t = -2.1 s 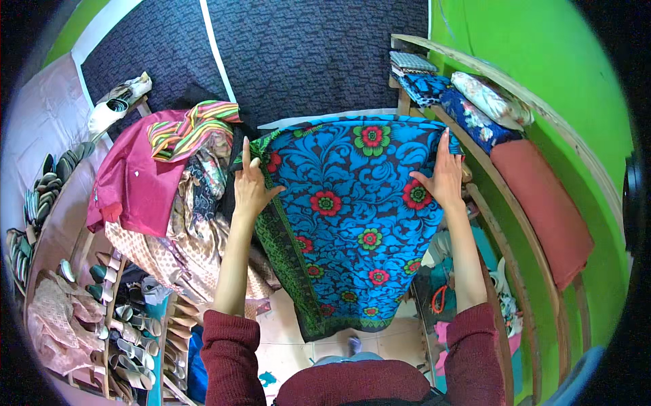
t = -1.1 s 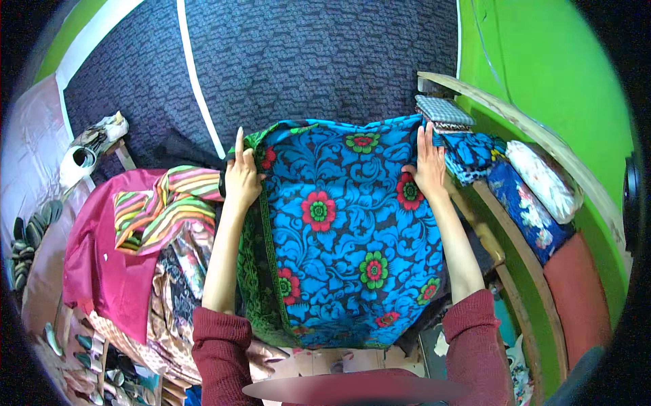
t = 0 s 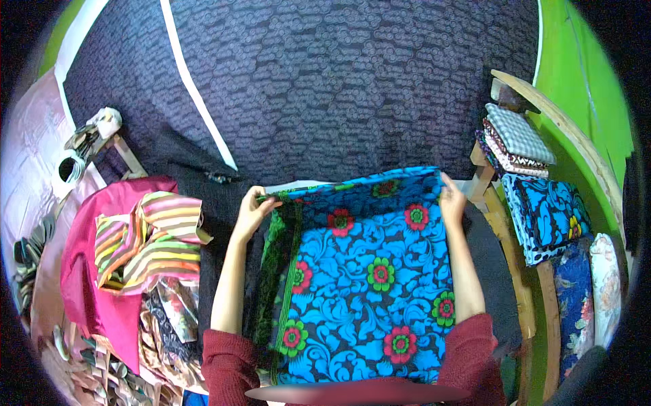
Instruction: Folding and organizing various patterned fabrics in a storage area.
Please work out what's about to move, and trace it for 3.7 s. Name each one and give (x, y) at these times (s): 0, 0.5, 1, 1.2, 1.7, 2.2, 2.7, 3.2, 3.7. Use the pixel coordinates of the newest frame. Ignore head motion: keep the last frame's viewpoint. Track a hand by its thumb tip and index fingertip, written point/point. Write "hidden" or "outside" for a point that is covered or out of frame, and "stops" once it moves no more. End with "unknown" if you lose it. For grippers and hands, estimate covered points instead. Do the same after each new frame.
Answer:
blue floral fabric with green border: (358, 279) (358, 321) (354, 340) (352, 338) (356, 335) (354, 332) (373, 339) (360, 297) (371, 301)
left hand: (268, 202)/(264, 197) (254, 365)/(262, 356) (235, 379)/(243, 370) (249, 387)/(254, 373) (283, 288)/(256, 281) (279, 294)/(250, 283) (295, 309)/(276, 297) (247, 254)/(238, 250) (308, 249)/(295, 223)
right hand: (441, 189)/(440, 174) (479, 334)/(470, 334) (486, 371)/(478, 370) (457, 379)/(451, 371) (444, 271)/(459, 271) (437, 285)/(446, 269) (473, 294)/(496, 281) (503, 222)/(518, 219) (426, 204)/(437, 184)

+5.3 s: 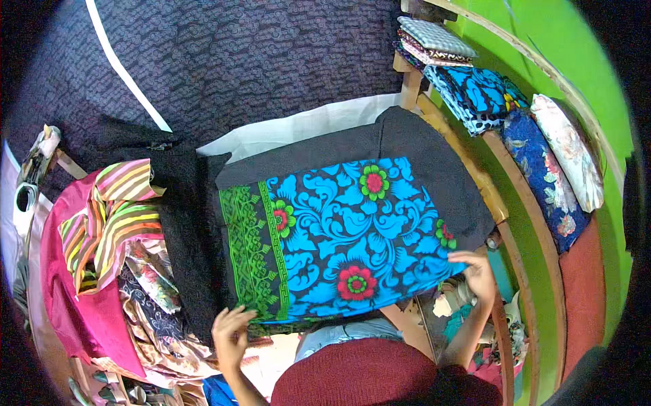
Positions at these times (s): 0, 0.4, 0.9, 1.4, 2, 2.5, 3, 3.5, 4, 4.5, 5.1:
blue floral fabric with green border: (341, 244) (341, 260) (335, 254) (337, 250) (338, 259) (323, 196) (283, 63) (326, 206) (333, 205) (331, 210) (329, 213)
left hand: (240, 323)/(253, 314) (227, 335)/(236, 329) (280, 350)/(270, 339) (258, 312)/(239, 314) (265, 315)/(247, 313) (192, 211)/(200, 206) (157, 90)/(163, 86) (255, 285)/(251, 278) (247, 288)/(241, 281) (257, 301)/(232, 285) (379, 304)/(379, 263)
right hand: (469, 273)/(452, 260) (478, 288)/(466, 274) (435, 302)/(435, 288) (418, 267)/(436, 247) (429, 283)/(428, 263) (440, 149)/(431, 144) (411, 45)/(407, 34) (428, 227)/(426, 218) (450, 227)/(453, 219) (484, 264)/(491, 254) (395, 281)/(395, 263)

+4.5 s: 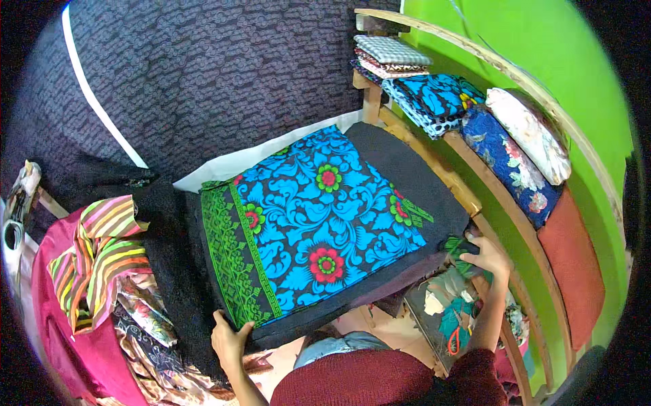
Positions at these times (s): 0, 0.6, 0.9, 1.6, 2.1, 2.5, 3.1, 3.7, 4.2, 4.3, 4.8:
blue floral fabric with green border: (310, 228) (309, 231) (309, 229) (311, 219) (313, 216) (320, 217) (329, 215) (315, 219) (311, 221) stops
left hand: (251, 325)/(224, 312) (370, 311)/(364, 272) (374, 281)/(366, 262) (306, 288)/(277, 265) (316, 263)/(309, 262) (362, 283)/(367, 262) (331, 283)/(335, 269) (304, 306)/(307, 285) (299, 333)/(283, 299) (295, 333)/(280, 300) (280, 318)/(272, 288)
right hand: (467, 257)/(472, 247) (381, 286)/(379, 270) (379, 278)/(373, 252) (409, 230)/(411, 224) (382, 250)/(380, 229) (430, 226)/(428, 210) (437, 226)/(435, 214) (422, 269)/(410, 240) (416, 267)/(395, 246) (417, 260)/(397, 248) (436, 235)/(414, 231)

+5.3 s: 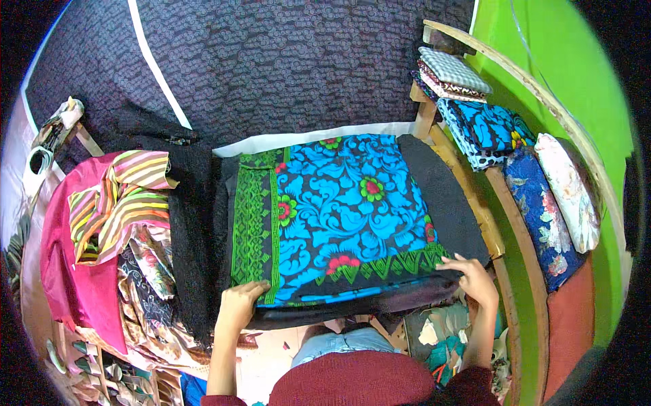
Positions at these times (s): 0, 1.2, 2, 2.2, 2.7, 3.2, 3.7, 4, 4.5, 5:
blue floral fabric with green border: (334, 223) (339, 236) (342, 224) (340, 228) (332, 231) (331, 207) (326, 204) (329, 225) (330, 240) (326, 241)
left hand: (254, 297)/(267, 287) (253, 166)/(240, 165) (244, 163)/(240, 167) (249, 163)/(244, 165) (246, 183)/(243, 175) (238, 143)/(232, 134) (225, 185)/(228, 174) (220, 262)/(232, 251) (226, 296)/(238, 277) (239, 277)/(224, 276)
right hand: (464, 279)/(442, 269) (396, 152)/(400, 163) (399, 145)/(394, 140) (396, 150)/(395, 146) (386, 166)/(389, 161) (386, 125)/(392, 122) (403, 144)/(396, 135) (428, 240)/(418, 231) (443, 277)/(422, 267) (428, 241)/(437, 242)

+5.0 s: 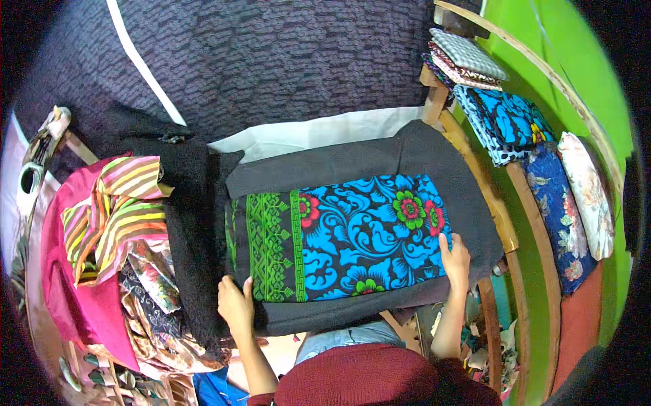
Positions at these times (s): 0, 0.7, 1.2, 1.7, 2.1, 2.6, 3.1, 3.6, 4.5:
blue floral fabric with green border: (338, 240) (347, 252) (348, 254) (352, 256) (351, 254) (352, 249) (350, 253) (360, 252) (354, 254)
left hand: (247, 280)/(232, 280) (244, 307)/(237, 301) (261, 230)/(240, 231) (248, 219)/(243, 220) (254, 210)/(245, 218) (246, 211)/(245, 219) (248, 213)/(245, 220) (297, 220)/(282, 204) (289, 214)/(282, 203)
right hand: (444, 236)/(452, 236) (444, 234)/(449, 231) (430, 189)/(436, 196) (417, 181)/(422, 193) (409, 180)/(413, 184) (430, 175)/(433, 181) (420, 183)/(423, 183) (338, 238)/(337, 216) (393, 205)/(403, 190)

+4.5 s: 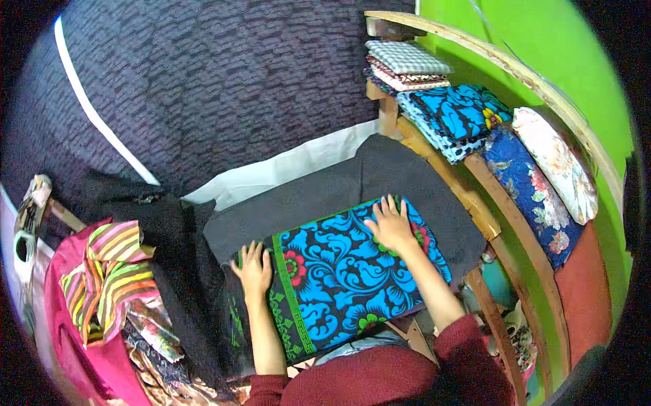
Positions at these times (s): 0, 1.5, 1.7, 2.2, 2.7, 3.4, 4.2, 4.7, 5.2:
blue floral fabric with green border: (336, 279) (338, 275) (342, 272) (355, 228) (275, 181) (316, 216) (330, 277) (325, 265) (322, 255)
left hand: (266, 253)/(258, 244) (370, 237)/(359, 204) (367, 232)/(364, 202) (330, 208)/(344, 192) (237, 117)/(237, 117) (274, 274)/(275, 252) (306, 337)/(299, 317) (266, 266)/(270, 274) (259, 251)/(258, 254)
right hand: (363, 225)/(371, 207) (412, 269)/(442, 245) (405, 270)/(414, 238) (417, 217)/(394, 190) (318, 141)/(310, 133) (372, 224)/(365, 212) (400, 284)/(390, 278) (372, 234)/(377, 217) (362, 211)/(360, 198)

